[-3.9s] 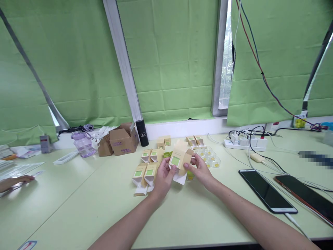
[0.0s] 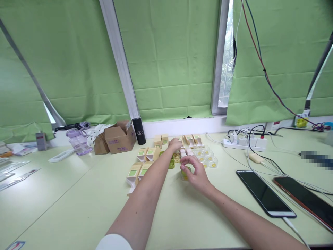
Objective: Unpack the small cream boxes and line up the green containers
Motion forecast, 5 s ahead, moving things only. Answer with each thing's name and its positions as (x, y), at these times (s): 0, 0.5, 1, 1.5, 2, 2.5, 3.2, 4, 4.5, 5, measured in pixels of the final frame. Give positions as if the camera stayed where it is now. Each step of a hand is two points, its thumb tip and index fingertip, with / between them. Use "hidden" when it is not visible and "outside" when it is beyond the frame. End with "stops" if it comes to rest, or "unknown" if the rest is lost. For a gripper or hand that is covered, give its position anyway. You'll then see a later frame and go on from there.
green square container: (185, 174) (185, 174) (185, 174) (185, 171) (178, 164) (177, 162) (177, 163) (175, 164) stops
clear plastic cup with yellow spot: hidden hidden (185, 178) (185, 177) (180, 167) (181, 162) (180, 163) (178, 165) stops
left hand: (182, 142)/(179, 140) (184, 139)/(181, 138) (174, 147)/(176, 145) (184, 182)/(186, 168) (177, 169)/(175, 159) (174, 166)/(174, 159) (172, 164)/(174, 159) (171, 163)/(172, 162) (170, 166)/(171, 168) (169, 164)/(169, 166)
right hand: (183, 166)/(181, 162) (183, 165)/(181, 162) (187, 162)/(186, 162) (189, 161)/(187, 160) (185, 159)/(185, 159) (184, 163)/(180, 164) (183, 165)/(180, 163) (177, 172)/(180, 161) (176, 174)/(177, 162) (177, 173)/(178, 159)

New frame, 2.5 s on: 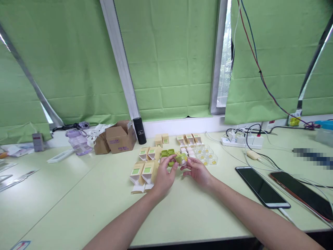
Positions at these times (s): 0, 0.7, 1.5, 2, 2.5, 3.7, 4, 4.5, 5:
green square container: (180, 159) (180, 160) (179, 161) (177, 163) (176, 162) (169, 159) (170, 160) (172, 162) (171, 163)
clear plastic cup with yellow spot: (184, 158) (183, 159) (182, 161) (181, 164) (181, 163) (217, 167) stops
left hand: (177, 162)/(177, 156) (176, 161)/(177, 156) (174, 160)/(175, 159) (174, 162)/(174, 165) (172, 161)/(172, 163) (168, 155)/(165, 160) (168, 155)/(166, 160) (172, 160)/(171, 162) (172, 162)/(174, 163)
right hand: (187, 159)/(183, 161) (186, 161)/(183, 159) (181, 168)/(183, 158) (179, 170)/(180, 159) (180, 169)/(181, 156) (225, 168)/(223, 170) (225, 168)/(221, 170) (198, 161)/(190, 157) (179, 164)/(173, 157)

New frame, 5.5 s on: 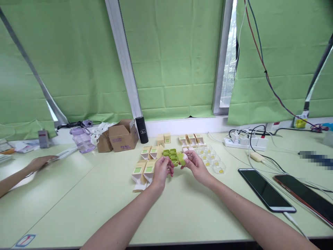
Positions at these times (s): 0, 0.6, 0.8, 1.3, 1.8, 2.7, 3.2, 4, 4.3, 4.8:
small white rounded cube: (185, 158) (183, 160) (182, 161) (181, 161) (182, 163) (180, 163) (182, 162) (184, 160) (191, 152) (191, 152)
left hand: (171, 156)/(170, 163) (176, 158)/(175, 159) (180, 160)/(178, 158) (180, 161)/(179, 157) (180, 163)/(180, 157) (178, 164)/(182, 161) (180, 163)/(181, 159) (184, 162)/(182, 156) (178, 160)/(175, 153) (176, 160)/(173, 151)
right hand: (185, 158)/(184, 155) (182, 164)/(186, 155) (181, 166)/(186, 154) (182, 166)/(183, 155) (183, 166)/(178, 158) (182, 167)/(177, 161) (180, 165)/(180, 160) (182, 161)/(181, 159) (194, 151)/(190, 153) (194, 150)/(191, 150)

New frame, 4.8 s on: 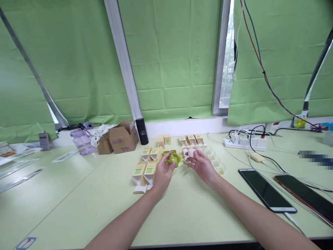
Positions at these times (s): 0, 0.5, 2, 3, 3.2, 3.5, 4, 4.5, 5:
green square container: (174, 159) (174, 159) (174, 159) (179, 160) (181, 161) (183, 163) stops
small white rounded cube: (191, 153) (193, 153) (195, 162) hidden hidden hidden hidden hidden hidden
small pale yellow ring piece: hidden hidden hidden hidden hidden hidden (187, 163) (181, 162) (179, 164)
left hand: (176, 162)/(173, 152) (176, 161)/(173, 152) (176, 162)/(173, 152) (181, 166)/(175, 157) (184, 167)/(177, 161) (185, 167)/(180, 163) (183, 164)/(176, 161) (181, 164)/(177, 162) (181, 166)/(180, 162)
right hand: (194, 151)/(191, 151) (190, 156)/(191, 149) (200, 163)/(195, 159) (184, 168)/(183, 158) stops

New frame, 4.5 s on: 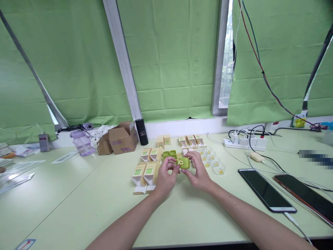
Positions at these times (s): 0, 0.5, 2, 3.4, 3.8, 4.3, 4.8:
left hand: (180, 164)/(176, 162) (180, 166)/(179, 162) (180, 166)/(178, 163) (182, 170)/(182, 160) (182, 171)/(184, 161) (182, 170)/(184, 160) (181, 169)/(183, 159)
right hand: (183, 169)/(183, 159) (182, 170)/(182, 159) (182, 167)/(180, 159) (188, 164)/(183, 164) stops

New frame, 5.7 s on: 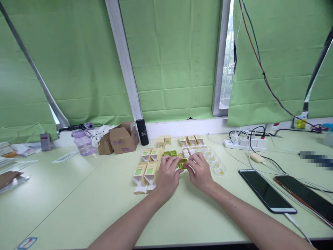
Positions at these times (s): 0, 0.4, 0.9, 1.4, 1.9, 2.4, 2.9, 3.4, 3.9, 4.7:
green square container: (182, 164) (182, 163) (176, 159) (172, 156) (173, 156) (171, 156) (170, 155) (173, 158) (176, 168) (176, 171)
left hand: (181, 168)/(183, 158) (181, 168)/(182, 158) (175, 163)/(174, 154) (173, 160)/(170, 152) (173, 161)/(170, 152) (172, 159)/(168, 152) (166, 154)/(168, 159) (170, 156)/(169, 163) (173, 172)/(175, 179) (172, 174)/(173, 173)
right hand: (187, 164)/(184, 167) (188, 164)/(184, 167) (189, 162)/(186, 165) (186, 165)/(183, 167) (185, 163)/(183, 163) (185, 163)/(183, 164) (180, 182)/(180, 184) (181, 184)/(179, 186) stops

